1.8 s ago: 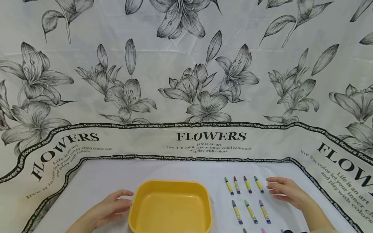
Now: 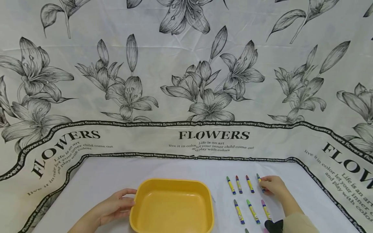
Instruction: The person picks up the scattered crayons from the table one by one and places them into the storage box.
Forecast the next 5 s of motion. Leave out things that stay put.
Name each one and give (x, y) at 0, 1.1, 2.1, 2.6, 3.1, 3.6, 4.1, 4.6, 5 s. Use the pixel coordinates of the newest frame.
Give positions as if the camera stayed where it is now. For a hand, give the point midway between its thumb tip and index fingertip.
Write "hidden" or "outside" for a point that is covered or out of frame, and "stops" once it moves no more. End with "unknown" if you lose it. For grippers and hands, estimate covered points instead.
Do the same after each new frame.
teal crayon: (261, 183) (253, 174) (221, 181) (198, 188) (177, 199) (170, 208) (171, 211) stops
right hand: (266, 182) (257, 172) (224, 178) (202, 186) (181, 197) (175, 206) (178, 204) (192, 189) (206, 186)

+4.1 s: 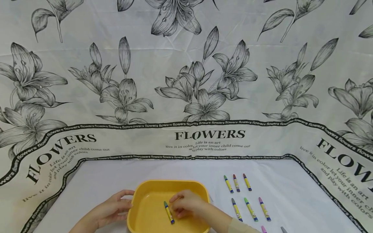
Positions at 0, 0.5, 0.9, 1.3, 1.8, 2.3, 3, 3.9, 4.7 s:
maroon crayon: (247, 182) (247, 182) (247, 182) (247, 182) (247, 182) (247, 182) (247, 182) (245, 181) (238, 177)
right hand: (176, 204) (189, 189) (203, 186) (219, 183) (234, 178) (250, 175) (255, 176) (251, 180) (244, 175)

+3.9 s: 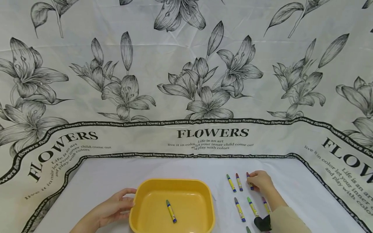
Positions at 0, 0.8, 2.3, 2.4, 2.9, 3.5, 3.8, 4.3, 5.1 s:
maroon crayon: (250, 181) (242, 177) (203, 187) (199, 188) (181, 201) (177, 212) stops
right hand: (254, 179) (247, 174) (206, 183) (202, 184) (185, 197) (180, 205) (188, 192) (218, 173) (244, 173)

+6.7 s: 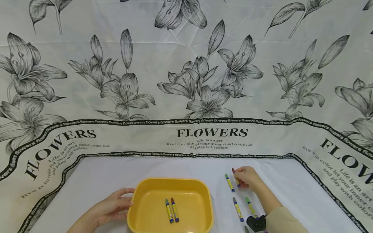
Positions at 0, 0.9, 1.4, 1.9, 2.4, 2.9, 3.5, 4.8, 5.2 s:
red crayon: (236, 177) (211, 178) (196, 190) (185, 197) (179, 207) (179, 210) stops
right hand: (240, 174) (214, 175) (198, 185) (187, 193) (182, 203) (183, 204) (197, 182) (235, 179) (234, 182)

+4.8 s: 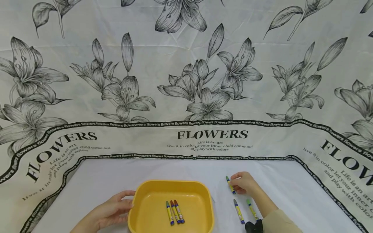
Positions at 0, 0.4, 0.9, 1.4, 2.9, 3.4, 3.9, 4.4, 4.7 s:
dark green crayon: (231, 185) (230, 185) (224, 182) (212, 179) (182, 210) stops
right hand: (236, 181) (235, 183) (228, 179) (216, 175) (185, 207) (191, 193) (221, 182) (245, 186) (257, 188)

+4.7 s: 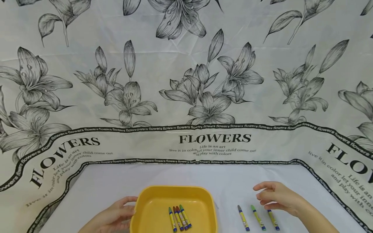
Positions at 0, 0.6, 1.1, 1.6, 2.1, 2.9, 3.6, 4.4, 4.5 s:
lilac crayon: (273, 219) (273, 219) (273, 217) (272, 217) (266, 212) (245, 195) (213, 189) (181, 212) (176, 212)
right hand: (261, 193) (271, 202) (273, 208) (273, 211) (266, 204) (246, 189) (214, 183) (182, 202) (178, 205)

